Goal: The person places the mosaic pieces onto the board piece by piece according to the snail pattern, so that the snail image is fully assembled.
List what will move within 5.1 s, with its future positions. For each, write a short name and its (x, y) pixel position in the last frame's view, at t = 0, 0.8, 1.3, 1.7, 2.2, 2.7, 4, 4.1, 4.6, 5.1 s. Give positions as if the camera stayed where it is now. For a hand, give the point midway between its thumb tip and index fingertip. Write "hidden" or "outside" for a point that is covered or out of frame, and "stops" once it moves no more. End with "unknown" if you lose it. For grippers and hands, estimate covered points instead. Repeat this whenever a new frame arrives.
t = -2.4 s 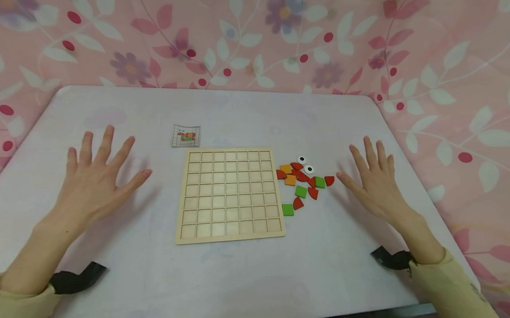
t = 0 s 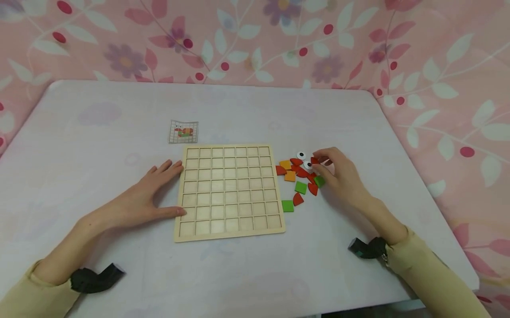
red quarter-circle piece: (316, 161) (277, 165) (260, 170) (256, 171) stops
right hand: (312, 163) (273, 168) (255, 171) (251, 172) (249, 172) (250, 172) (279, 173) (278, 173) stops

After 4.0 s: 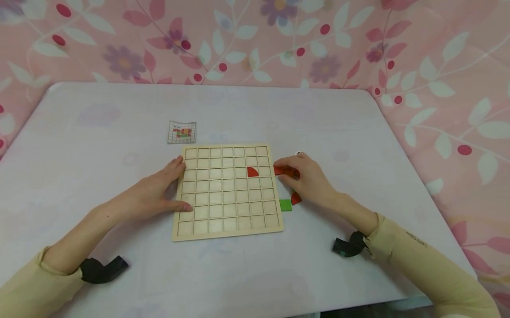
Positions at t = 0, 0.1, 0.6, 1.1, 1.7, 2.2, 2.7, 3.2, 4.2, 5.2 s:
red quarter-circle piece: (279, 170) (279, 171) (279, 171) (279, 171) (272, 182) (265, 184) (260, 184) (257, 184) (251, 182) (252, 183)
right hand: (276, 172) (276, 173) (274, 174) (274, 175) (268, 186) (262, 188) (255, 189) (254, 189) (253, 182) (276, 177)

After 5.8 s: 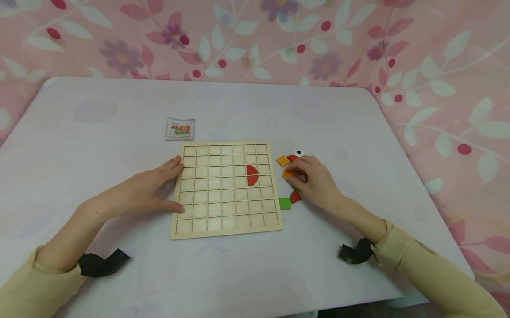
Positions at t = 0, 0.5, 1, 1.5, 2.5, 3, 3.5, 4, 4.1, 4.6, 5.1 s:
orange square piece: (288, 174) (281, 172) (258, 172) (245, 172) (240, 170) stops
orange square piece: (283, 161) (283, 161) (283, 161) (283, 161) (283, 161) (283, 161) (281, 161) (281, 162) (280, 163) (262, 175) (243, 181)
right hand: (285, 176) (279, 175) (255, 175) (240, 173) (244, 169) (272, 162) (281, 161) (280, 163) (280, 163) (260, 175) (241, 181)

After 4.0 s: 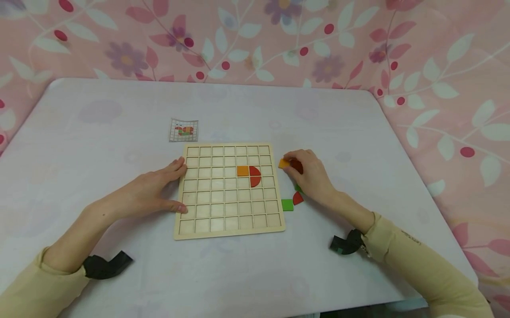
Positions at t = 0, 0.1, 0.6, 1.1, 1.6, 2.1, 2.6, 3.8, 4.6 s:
orange square piece: (284, 163) (283, 164) (265, 176) (246, 182) stops
red quarter-circle piece: (296, 161) (296, 161) (296, 161) (296, 161) (296, 161) (296, 161) (296, 161) (296, 162) (249, 169)
right hand: (283, 164) (282, 164) (263, 176) (244, 182) (241, 178) (254, 173) (291, 162) (293, 160) (244, 170)

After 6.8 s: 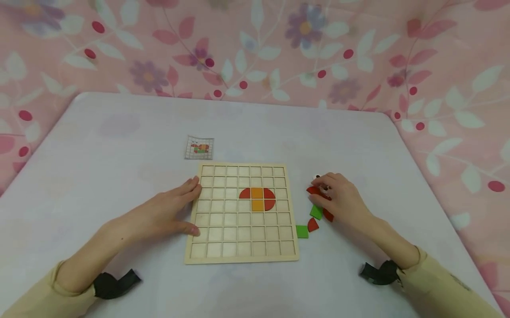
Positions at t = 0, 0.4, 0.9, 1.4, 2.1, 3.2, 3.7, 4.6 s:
red quarter-circle piece: (312, 190) (308, 190) (276, 203) (261, 213) (251, 209) (242, 204) stops
right hand: (309, 192) (307, 191) (277, 205) (257, 210) (247, 213) (240, 210) (242, 207) (307, 213)

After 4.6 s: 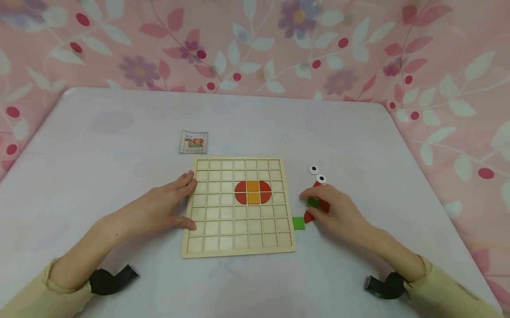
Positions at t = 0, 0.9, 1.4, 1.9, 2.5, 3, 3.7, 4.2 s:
red quarter-circle piece: (308, 217) (308, 217) (310, 219) (307, 215) (305, 206) (270, 213) stops
right hand: (304, 206) (304, 212) (309, 223) (305, 220) (300, 211) (267, 217) (267, 213) (294, 222)

